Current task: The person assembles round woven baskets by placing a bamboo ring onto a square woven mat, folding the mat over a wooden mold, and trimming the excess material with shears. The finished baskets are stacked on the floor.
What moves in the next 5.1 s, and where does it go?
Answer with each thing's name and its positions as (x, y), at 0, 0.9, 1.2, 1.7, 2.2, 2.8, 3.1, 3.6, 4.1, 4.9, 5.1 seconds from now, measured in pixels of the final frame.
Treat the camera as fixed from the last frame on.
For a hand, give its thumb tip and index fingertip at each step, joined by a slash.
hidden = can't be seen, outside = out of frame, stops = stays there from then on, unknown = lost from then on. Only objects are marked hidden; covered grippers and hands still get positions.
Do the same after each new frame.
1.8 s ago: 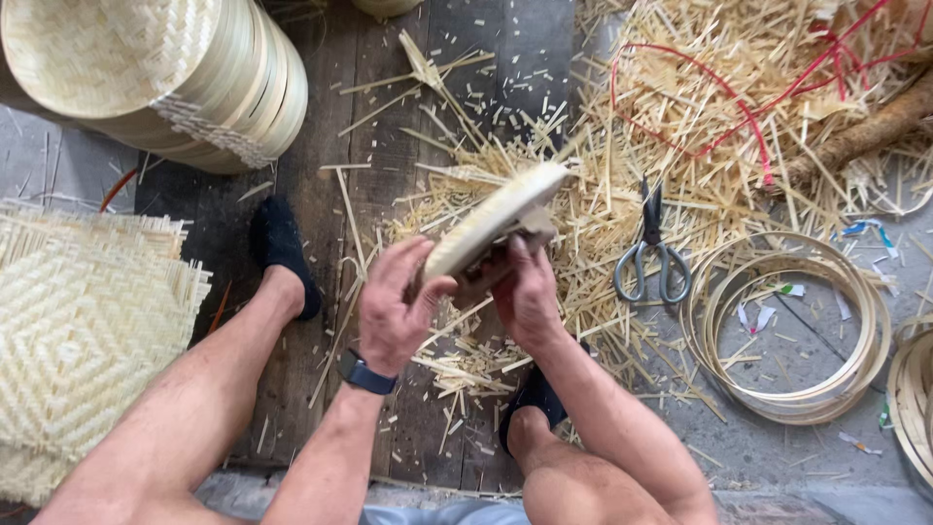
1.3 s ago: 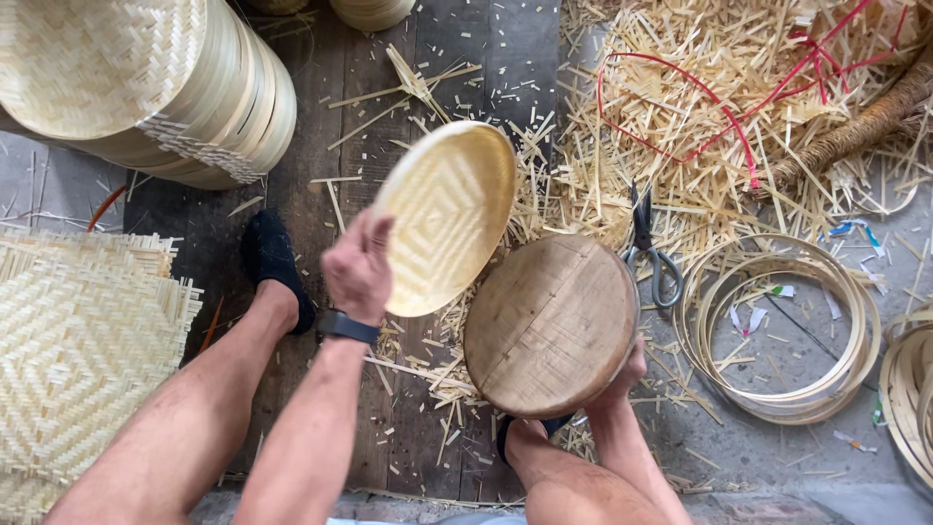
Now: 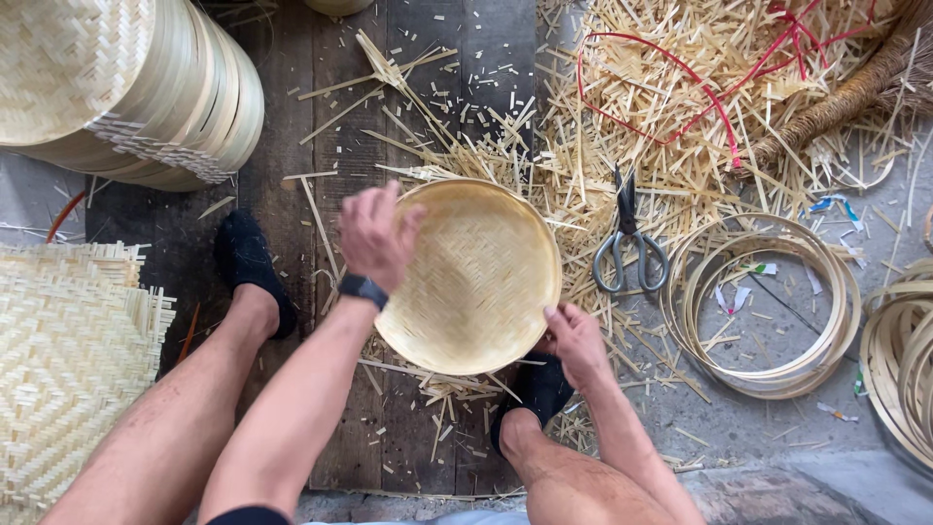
round woven bamboo basket: (466, 276) (464, 268) (417, 181) outside outside (44, 1) (28, 66) stops
square woven bamboo mat: (55, 372) (55, 372) (55, 372) (55, 372) (55, 372) (55, 372) (55, 372) (33, 355) (208, 151) (456, 235) (455, 228)
left hand: (430, 218)/(407, 197) (438, 374)/(460, 346) (348, 268)/(354, 253) (116, 93)/(131, 65) (123, 94)/(129, 74) (129, 100)/(128, 82) (163, 296)/(82, 252) (21, 385)/(45, 395) (204, 324)/(200, 298) (369, 248)/(360, 247) (366, 248)/(355, 247)
right hand: (546, 307)/(532, 306) (574, 259)/(564, 259) (564, 307)/(558, 303) (549, 316)/(550, 311) (551, 313)/(553, 309) (553, 313)/(556, 308) (556, 290)/(544, 306) (535, 294)/(520, 306) (546, 266)/(516, 268) (523, 256)/(561, 234) (443, 285)/(454, 237)

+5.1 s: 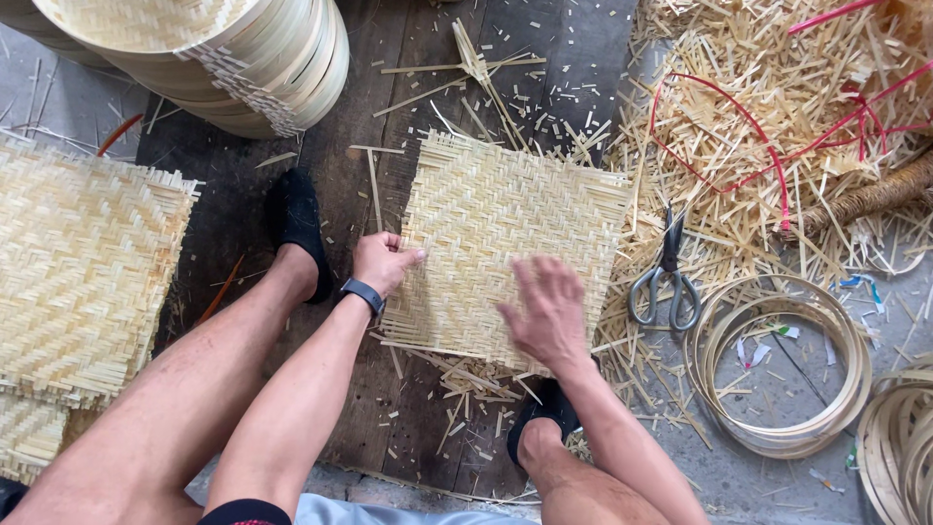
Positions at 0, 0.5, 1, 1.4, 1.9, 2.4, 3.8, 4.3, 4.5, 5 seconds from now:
square woven bamboo mat: (506, 248) (542, 268) (507, 254) (487, 260) (487, 261) (517, 248) stops
thin bamboo ring: hidden hidden hidden (803, 376) (916, 387) (791, 332) (585, 281) (561, 255) (551, 249) (513, 249)
left hand: (423, 253)/(410, 250) (499, 319)/(494, 322) (432, 257)/(416, 246) (422, 257)/(411, 247) (427, 252)/(388, 203) (619, 255)/(636, 220) (442, 192)/(464, 213) (422, 194)/(439, 212) (418, 197)/(439, 214) (428, 241)/(424, 219)
right hand: (501, 304)/(522, 259) (492, 307)/(506, 262) (504, 312)/(519, 265) (716, 378)/(733, 377) (876, 407)/(878, 404) outside (717, 253)/(714, 209) (703, 261)/(695, 220) (692, 260)/(693, 221) (593, 262)/(604, 235)

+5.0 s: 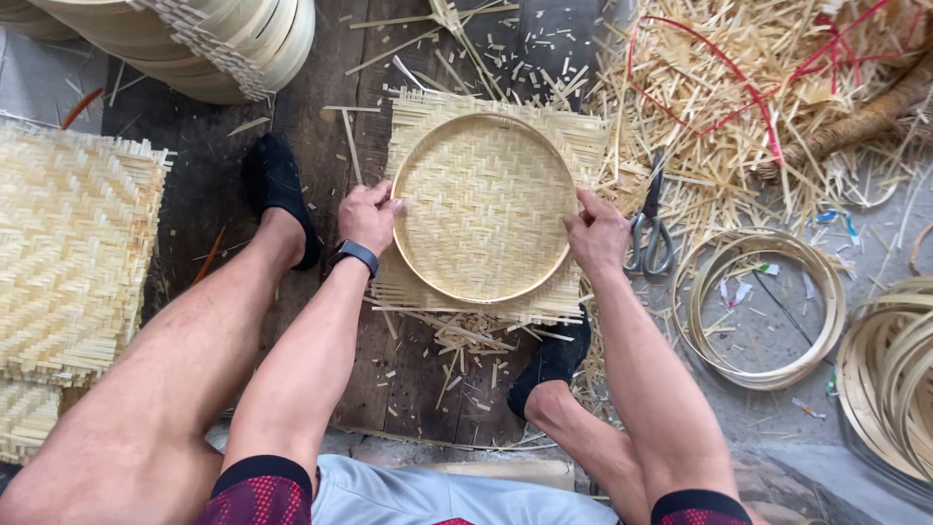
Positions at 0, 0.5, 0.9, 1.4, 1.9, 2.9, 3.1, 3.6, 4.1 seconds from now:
left hand: (399, 204)/(393, 182) (398, 200)/(388, 181) (396, 204)/(387, 192) (400, 205)/(389, 195) (401, 215)/(389, 204) (484, 116)/(483, 119) (486, 117)/(483, 115) (486, 120)/(483, 118) (481, 132)/(487, 128)
right hand: (566, 218)/(575, 189) (568, 217)/(576, 208) (565, 215)/(574, 205) (564, 218)/(574, 210) (560, 225)/(580, 205) (445, 302)/(454, 240) (449, 304)/(456, 244) (504, 298)/(479, 241) (492, 217)/(500, 170)

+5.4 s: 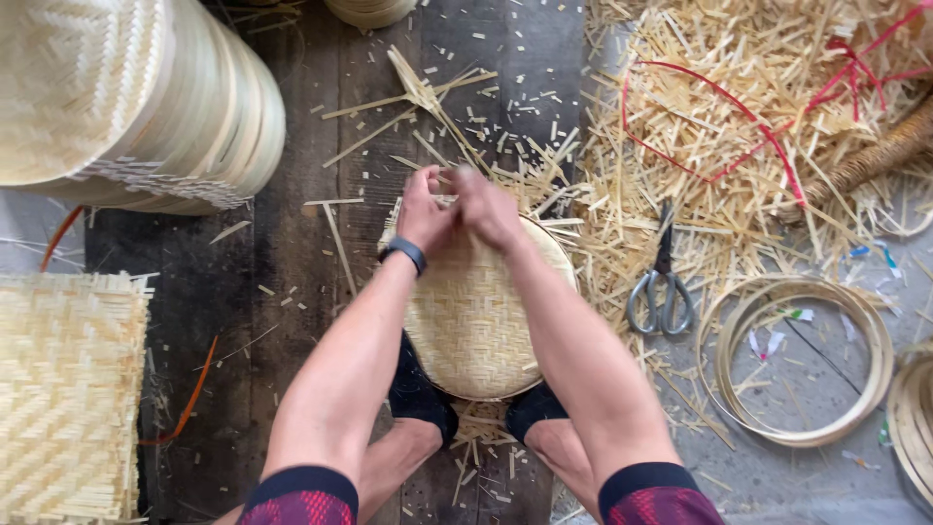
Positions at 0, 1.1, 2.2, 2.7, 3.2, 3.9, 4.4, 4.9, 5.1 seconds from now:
round wooden mold: hidden hidden hidden (494, 297) (485, 317) (495, 323) (484, 326) (481, 324) (476, 321)
square woven bamboo mat: (478, 303) (491, 301) (483, 297) (494, 295) (485, 315) (494, 321) (482, 324) (480, 321) (475, 319)
thin bamboo ring: (481, 306) (490, 309) (483, 302) (494, 300) (485, 317) (495, 323) (484, 326) (481, 324) (476, 321)
grey-handled metal shears: (662, 274) (662, 274) (662, 274) (662, 274) (662, 274) (654, 277) (641, 315) (581, 325) (604, 330)
left hand: (460, 193)/(433, 170) (415, 258)/(410, 250) (378, 268)/(390, 278) (361, 249)/(409, 278) (477, 330)/(413, 294) (506, 320)/(463, 279) (535, 341)/(508, 285) (530, 342)/(503, 282) (518, 362)/(512, 296)
right hand: (460, 173)/(450, 172) (432, 390)/(428, 351) (580, 287)/(571, 295) (624, 271)/(586, 284) (507, 312)/(518, 260) (630, 299)/(643, 291) (624, 335)/(621, 335) (560, 356)/(566, 368) (588, 348)/(614, 344)

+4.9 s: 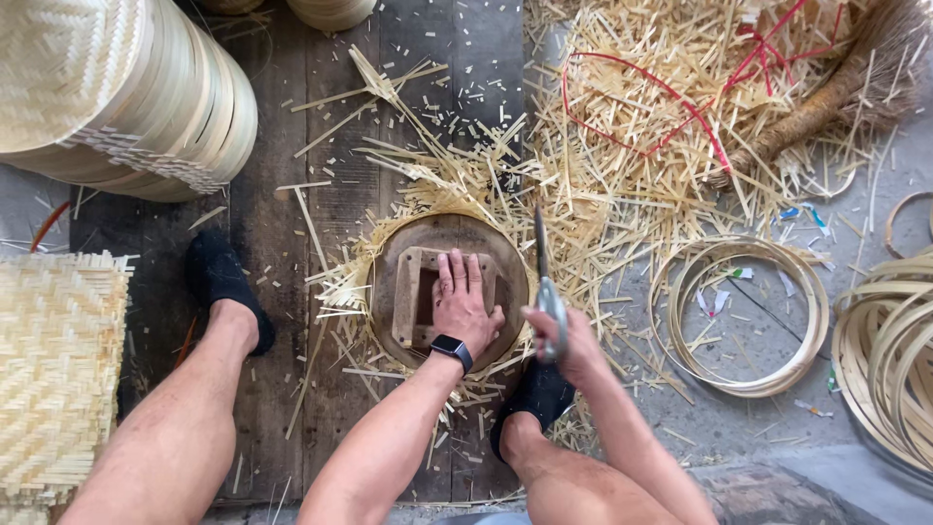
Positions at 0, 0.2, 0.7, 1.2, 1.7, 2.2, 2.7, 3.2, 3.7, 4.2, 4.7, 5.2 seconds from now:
round wooden mold: (450, 295) (446, 293) (444, 295) (442, 296) (442, 301) (434, 304) stops
square woven bamboo mat: (450, 295) (446, 293) (444, 295) (442, 296) (442, 301) (434, 304) stops
thin bamboo ring: (450, 295) (446, 293) (444, 295) (442, 296) (442, 301) (434, 304) stops
grey-handled metal shears: (545, 289) (571, 296) (546, 273) (547, 265) (542, 264) (548, 272) (542, 269) (534, 261) (517, 256) stops
left hand: (500, 311)/(469, 253) (489, 330)/(479, 267) (487, 328)/(478, 266) (475, 338)/(482, 276) (462, 348)/(489, 297) (492, 312)/(443, 278) (471, 349)/(456, 288) (457, 364)/(462, 300) (437, 367)/(469, 314) (500, 322)/(453, 269) (487, 343)/(468, 275) (470, 361)/(478, 292)
right hand: (524, 317)/(534, 331) (555, 311)/(582, 309) (547, 290)/(575, 277) (546, 279)/(572, 265) (541, 274)/(564, 262) (555, 290)/(580, 274) (542, 278)/(567, 265) (530, 272)/(551, 251) (534, 275)/(557, 259) (527, 275)/(552, 243) (531, 265)/(544, 245) (527, 266)/(542, 245)

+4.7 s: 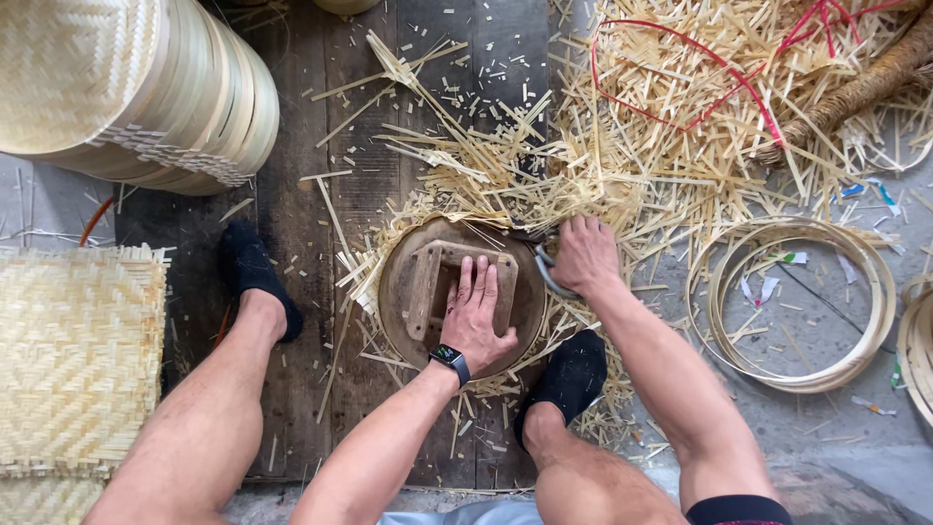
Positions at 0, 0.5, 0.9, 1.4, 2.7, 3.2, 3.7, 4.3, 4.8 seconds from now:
grey-handled metal shears: (539, 239) (536, 242) (536, 245) (551, 264) (568, 257) (571, 256) (612, 225) (556, 244) (655, 220)
left hand: (510, 332)/(490, 264) (493, 350)/(501, 280) (476, 359)/(508, 305) (532, 320)/(482, 283) (498, 362)/(494, 297) (473, 376)/(494, 311) (455, 383)/(486, 326) (440, 379)/(487, 335) (495, 277)/(501, 275)
right hand: (558, 252)/(572, 232) (554, 254)/(570, 231) (555, 266)/(575, 230) (565, 284)/(589, 256) (585, 273)/(610, 258) (569, 274)/(595, 256) (610, 244)/(631, 246) (584, 261)/(580, 250) (646, 252)/(682, 236)

